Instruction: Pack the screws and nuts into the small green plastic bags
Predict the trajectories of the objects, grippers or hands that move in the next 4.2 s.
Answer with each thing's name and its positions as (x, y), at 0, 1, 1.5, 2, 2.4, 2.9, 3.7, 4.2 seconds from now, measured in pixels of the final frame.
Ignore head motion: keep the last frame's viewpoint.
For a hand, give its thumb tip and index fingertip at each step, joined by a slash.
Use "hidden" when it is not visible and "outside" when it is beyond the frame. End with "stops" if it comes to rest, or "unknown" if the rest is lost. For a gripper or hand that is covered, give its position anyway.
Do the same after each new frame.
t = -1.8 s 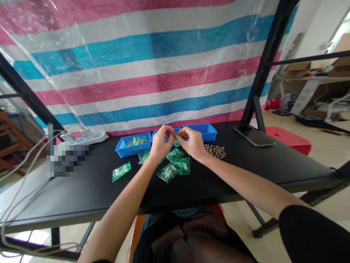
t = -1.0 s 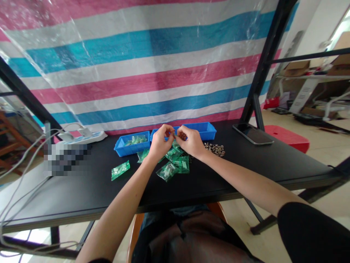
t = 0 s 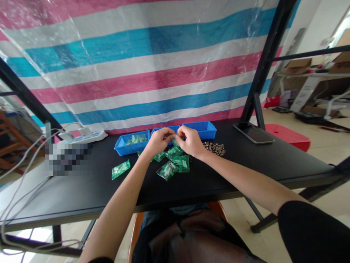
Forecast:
left hand: (174, 136)/(175, 136) (173, 135)/(174, 136) (172, 135)/(174, 136) (171, 136)/(173, 136) (165, 138)/(170, 139) (168, 133)/(167, 137) stops
right hand: (176, 135)/(183, 139) (175, 134)/(180, 135) (176, 133)/(184, 138) (174, 134)/(180, 136) (175, 139)/(172, 139) stops

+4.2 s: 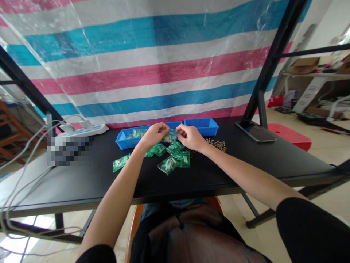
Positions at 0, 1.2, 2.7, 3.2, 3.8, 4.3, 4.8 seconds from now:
small green plastic bag: (171, 137) (171, 137) (171, 135) (178, 127) (176, 133) stops
left hand: (170, 130)/(170, 132) (169, 130)/(170, 132) (169, 129)/(170, 128) (179, 134)/(181, 132) (174, 131)/(178, 127) (173, 130)/(175, 129) (171, 131)/(172, 132)
right hand: (178, 135)/(175, 134) (179, 135)/(180, 138) (176, 133)/(174, 132) (181, 126)/(184, 119) (178, 131)/(179, 124) (177, 137)/(174, 126) (180, 136)/(174, 129)

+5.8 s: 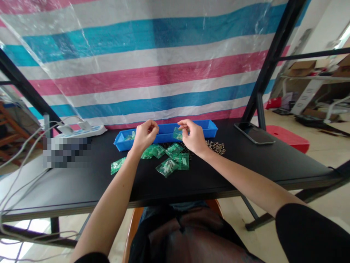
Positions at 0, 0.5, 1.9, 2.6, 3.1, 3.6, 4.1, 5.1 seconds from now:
left hand: (157, 128)/(157, 130) (171, 132)/(173, 132) (173, 132)/(171, 135) (174, 133)/(171, 138) (172, 135)/(171, 138) (172, 137)/(171, 139) (170, 138)/(171, 140) (174, 133)/(170, 136)
right hand: (185, 130)/(178, 125) (184, 131)/(176, 128) (179, 127)/(183, 123) (179, 126)/(182, 122) (179, 126)/(182, 120) (179, 129)/(176, 121) stops

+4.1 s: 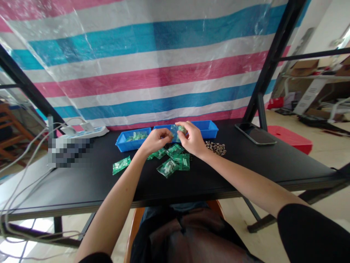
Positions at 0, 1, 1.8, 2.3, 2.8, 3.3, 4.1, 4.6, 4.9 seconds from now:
small green plastic bag: (177, 132) (177, 132) (180, 136) (178, 139) (175, 143) (175, 146) stops
left hand: (171, 138)/(172, 140) (175, 134)/(171, 137) (176, 135)/(173, 138) (174, 132)/(170, 139) (173, 135)/(173, 138) (173, 138)/(174, 141) (176, 138)/(175, 139) stops
right hand: (179, 131)/(175, 125) (179, 130)/(177, 124) (177, 129)/(177, 133) (177, 132)/(178, 131) (175, 138)/(178, 138) (176, 138)/(178, 141) (177, 135)/(177, 139) (176, 139)/(177, 140) (176, 138)/(180, 142)

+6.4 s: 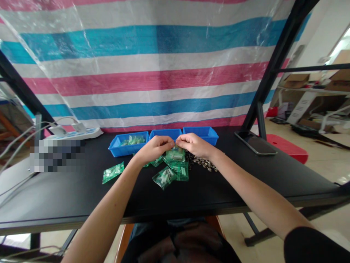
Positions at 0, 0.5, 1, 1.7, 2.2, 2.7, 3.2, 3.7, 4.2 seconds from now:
small green plastic bag: (176, 153) (175, 151) (174, 151) (175, 146) (175, 151) (177, 150) (179, 148) (177, 150) (175, 147)
left hand: (176, 144)/(173, 150) (175, 141)/(173, 149) (173, 141)/(176, 143) (171, 141)/(172, 131) (175, 142)/(173, 138) (171, 141)/(177, 140) (171, 144)/(174, 144) (172, 143)/(176, 145) (168, 137)/(168, 139)

